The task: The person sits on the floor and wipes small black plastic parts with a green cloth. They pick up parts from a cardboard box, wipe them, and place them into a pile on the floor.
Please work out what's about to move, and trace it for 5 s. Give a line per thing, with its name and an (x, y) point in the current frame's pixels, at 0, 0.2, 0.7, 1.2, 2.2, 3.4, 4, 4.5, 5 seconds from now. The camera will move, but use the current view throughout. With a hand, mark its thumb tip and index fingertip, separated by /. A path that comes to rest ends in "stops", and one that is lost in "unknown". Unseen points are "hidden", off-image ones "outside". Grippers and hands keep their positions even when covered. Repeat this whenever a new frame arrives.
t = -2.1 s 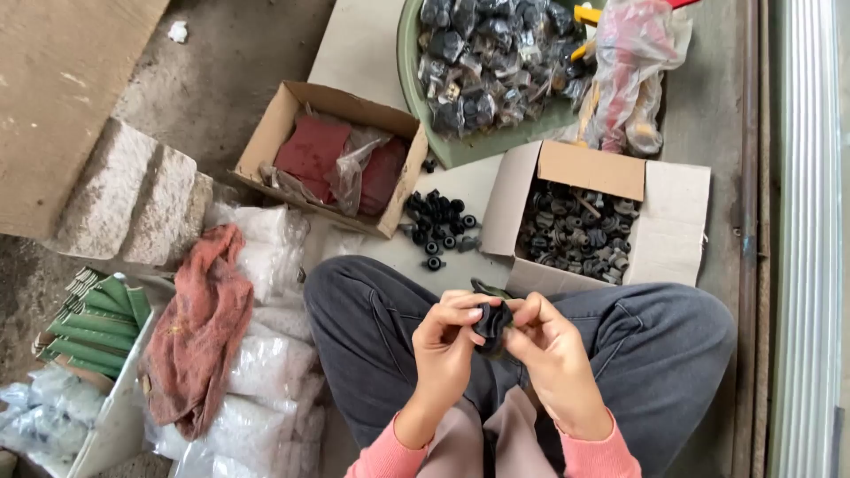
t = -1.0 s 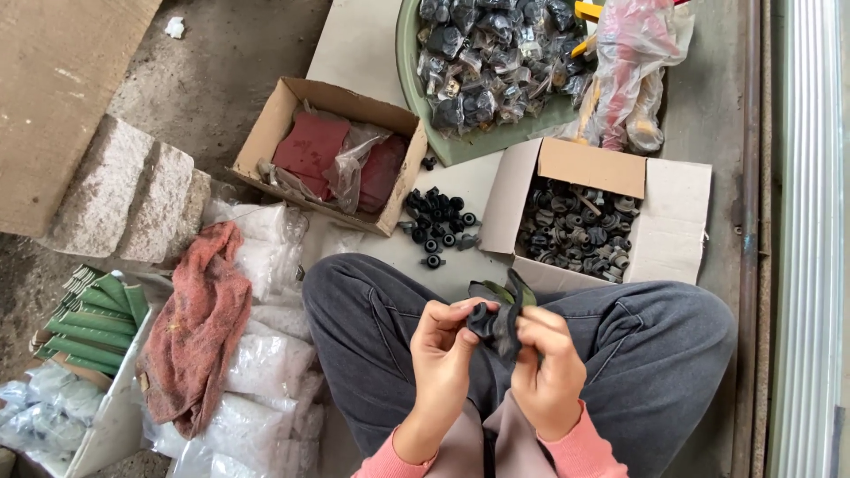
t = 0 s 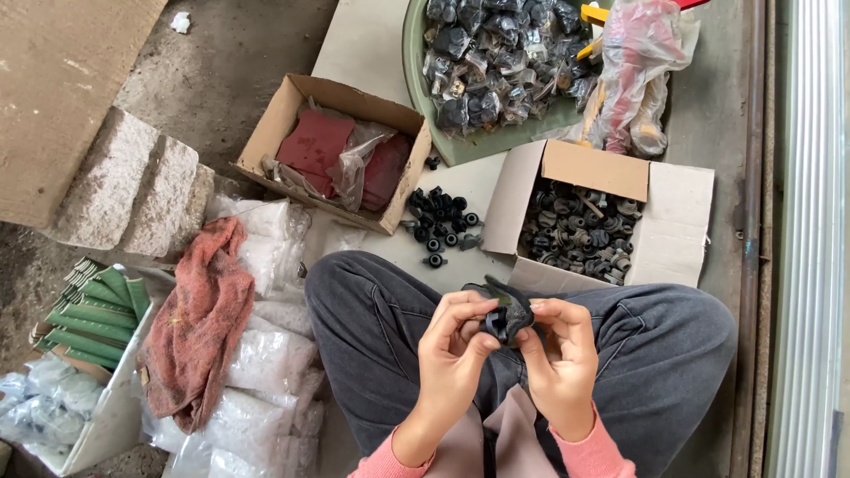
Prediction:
green and black cloth: (511, 311) (518, 316) (500, 310) (528, 330) (499, 310) (512, 321) (518, 328) (529, 306) (494, 311)
small black plastic part: (493, 323) (495, 325) (494, 321) (492, 333) (491, 325) (481, 315) (474, 321) (473, 318) (475, 325)
left hand: (495, 331)/(495, 308) (502, 332)/(496, 306) (503, 329)/(496, 309) (498, 343)/(498, 315) (486, 330)/(484, 320) (477, 326)/(474, 308) (467, 335)/(459, 302) (465, 329)/(468, 308) (488, 335)/(478, 309)
right hand: (524, 332)/(538, 313) (535, 330)/(548, 312) (524, 333)/(535, 309) (561, 328)/(564, 314) (528, 357)/(537, 349) (550, 341)/(558, 340) (563, 338)/(556, 343) (546, 341)/(569, 320) (507, 340)/(490, 337)

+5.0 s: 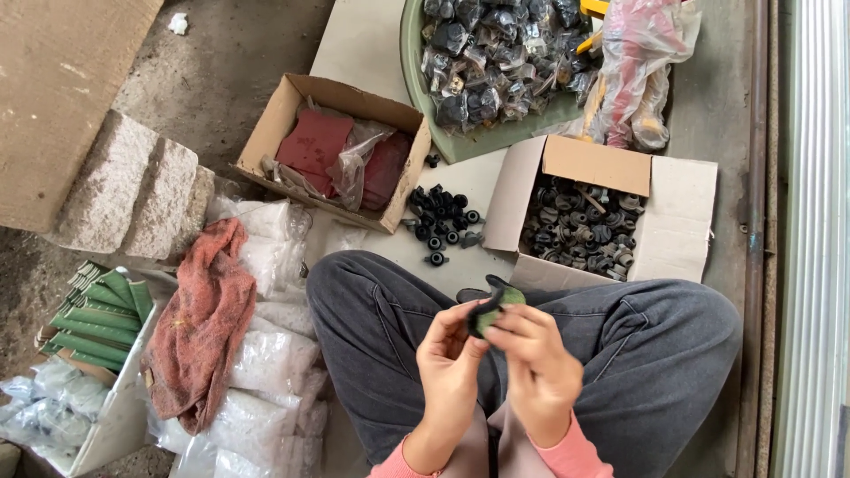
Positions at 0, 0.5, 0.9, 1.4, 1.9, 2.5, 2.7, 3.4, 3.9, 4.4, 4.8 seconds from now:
green and black cloth: (494, 308) (508, 311) (493, 302) (474, 301) (482, 299) (482, 274) (482, 274) (489, 289) (494, 293) (519, 288) (494, 299)
small black plastic part: (475, 323) (496, 320) (474, 293) (442, 234) hidden hidden hidden hidden hidden hidden hidden
small black plastic part: hidden hidden hidden hidden hidden hidden hidden (463, 232) (454, 261) (475, 286) (465, 271)
left hand: (489, 333)/(478, 307) (490, 334)/(489, 309) (468, 301)/(469, 283) (439, 240)/(437, 229) (453, 234)/(450, 222) (560, 233)/(556, 214) (557, 237)/(555, 217) (466, 241)/(456, 228) (461, 268)/(446, 252) (484, 298)/(470, 272) (474, 282)/(454, 263)
right hand: (508, 338)/(490, 334) (538, 301)/(532, 297) (498, 314)/(505, 302) (471, 266)/(457, 240) (488, 257)/(481, 248) (573, 249)/(574, 235) (576, 250)/(578, 233) (496, 278)/(507, 265) (501, 301)/(502, 270) (546, 285)/(538, 275) (527, 310)/(523, 302)

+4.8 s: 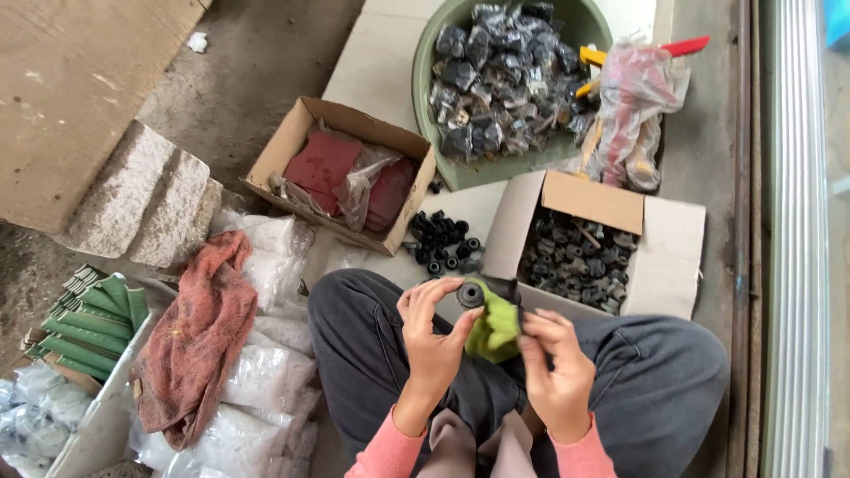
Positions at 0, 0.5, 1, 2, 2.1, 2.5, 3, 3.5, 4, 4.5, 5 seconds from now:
green and black cloth: (495, 324) (492, 294) (505, 312) (506, 319) (508, 312) (505, 311) (510, 313) (514, 326) (499, 325) (503, 320) (509, 326)
small black plastic part: (470, 295) (487, 307) (494, 315) (497, 319) (507, 329) (492, 307) (495, 318) (492, 330) (505, 331) (524, 315) (518, 320)
left hand: (478, 305)/(460, 286) (496, 319)/(483, 294) (500, 326)/(494, 307) (506, 330)/(491, 306) (516, 341)/(500, 317) (500, 319)/(483, 297) (506, 328)/(491, 307) (486, 339)/(496, 313) (490, 342)/(503, 292) (486, 287)/(501, 290) (490, 309)/(498, 315)
right hand: (528, 336)/(525, 327) (512, 328)/(511, 315) (520, 326)/(518, 314) (528, 335)/(527, 324) (528, 331)/(527, 323) (520, 342)/(520, 331) (525, 348)/(525, 331) (534, 366)/(539, 326) (517, 346)/(529, 333) (543, 324)/(544, 322) (519, 351)/(494, 344)

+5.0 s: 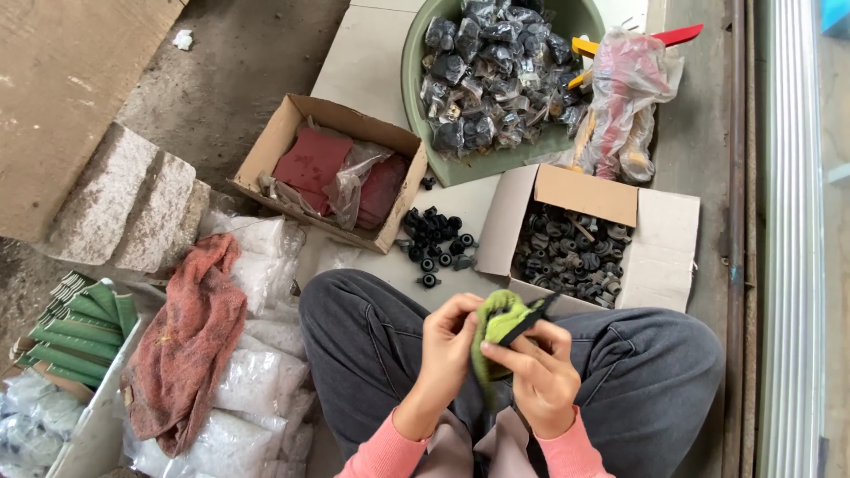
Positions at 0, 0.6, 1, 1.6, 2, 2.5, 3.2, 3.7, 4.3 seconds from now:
green and black cloth: (502, 327) (504, 328) (505, 324) (511, 339) (497, 320) (511, 333) (488, 325) (491, 333) (479, 329)
small black plastic part: (510, 320) (503, 327) (505, 328) (508, 329) hidden hidden (492, 326) hidden hidden
left hand: (481, 310)/(491, 316) (493, 325)/(498, 318) (495, 326)/(500, 318) (502, 339)/(505, 309) (488, 336)/(485, 333) (488, 336)/(509, 316) (463, 324)/(478, 316) (489, 339)/(485, 319) (471, 340)/(470, 320)
right hand: (511, 353)/(486, 345) (521, 337)/(518, 344) (517, 340)/(510, 339) (527, 355)/(521, 369) (509, 347)/(509, 328) (511, 358)/(497, 368) (503, 332)/(497, 326) (513, 333)/(507, 338) (494, 342)/(489, 322)

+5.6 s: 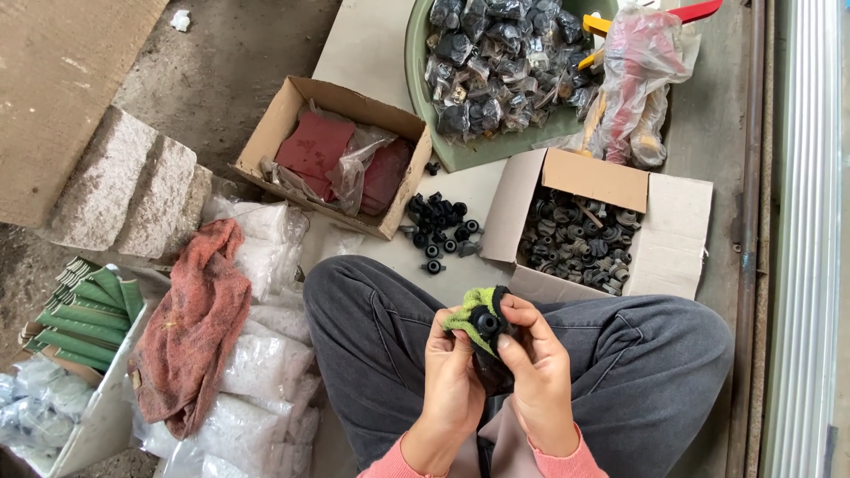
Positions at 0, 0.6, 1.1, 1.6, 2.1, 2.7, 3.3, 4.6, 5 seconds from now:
green and black cloth: (478, 320) (480, 321) (480, 321) (476, 321) (498, 332) (491, 314) (502, 336) (484, 316) (490, 321)
small black plastic part: (486, 324) (492, 327) (496, 329) (488, 338) (501, 350) hidden hidden (484, 341) (472, 345)
left hand: (461, 333)/(466, 327) (463, 334)/(466, 326) (487, 337)/(470, 353) (456, 315)/(469, 323) (473, 335)/(491, 329) (468, 322)/(481, 307) (490, 334)/(480, 342) (500, 354)/(463, 292) (492, 350)/(478, 312)
right hand: (504, 336)/(504, 317) (509, 333)/(506, 316) (497, 344)/(510, 322) (500, 344)/(495, 325) (534, 350)/(528, 351) (505, 347)/(511, 334) (535, 329)/(516, 328) (526, 345)/(528, 323) (518, 356)/(509, 341)

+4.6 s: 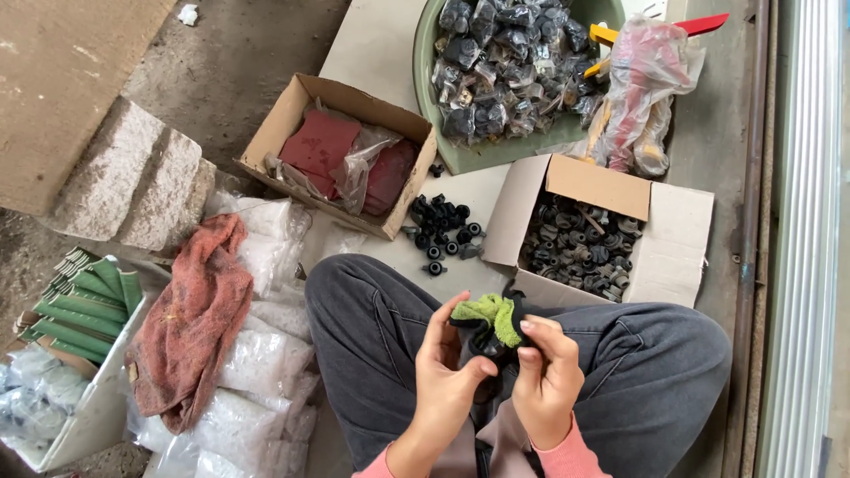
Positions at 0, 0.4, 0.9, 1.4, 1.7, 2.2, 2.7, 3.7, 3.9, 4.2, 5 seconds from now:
green and black cloth: (489, 320) (494, 326) (483, 317) (497, 325) (509, 328) (512, 329) (504, 343) (482, 349) (482, 358) (480, 355) (485, 342)
small black plastic part: (487, 345) (476, 348) (469, 336) (477, 342) (485, 346) (482, 344) (509, 339) hidden hidden hidden hidden
left hand: (504, 359)/(468, 296) (496, 355)/(482, 316) (483, 341)/(476, 313) (488, 343)/(479, 311) (502, 355)/(488, 314) (498, 351)/(483, 316) (476, 359)/(496, 325) (482, 338)/(481, 330) (485, 344)/(486, 338) (481, 336)/(486, 326) (487, 331)/(474, 323)
right hand: (530, 351)/(532, 328) (521, 361)/(513, 346) (502, 340)/(499, 322) (550, 325)/(542, 311) (550, 361)/(532, 355) (575, 337)/(570, 329) (525, 370)/(536, 361) (506, 366)/(492, 353) (521, 348)/(501, 339) (527, 344)/(512, 338) (519, 345)/(507, 327)

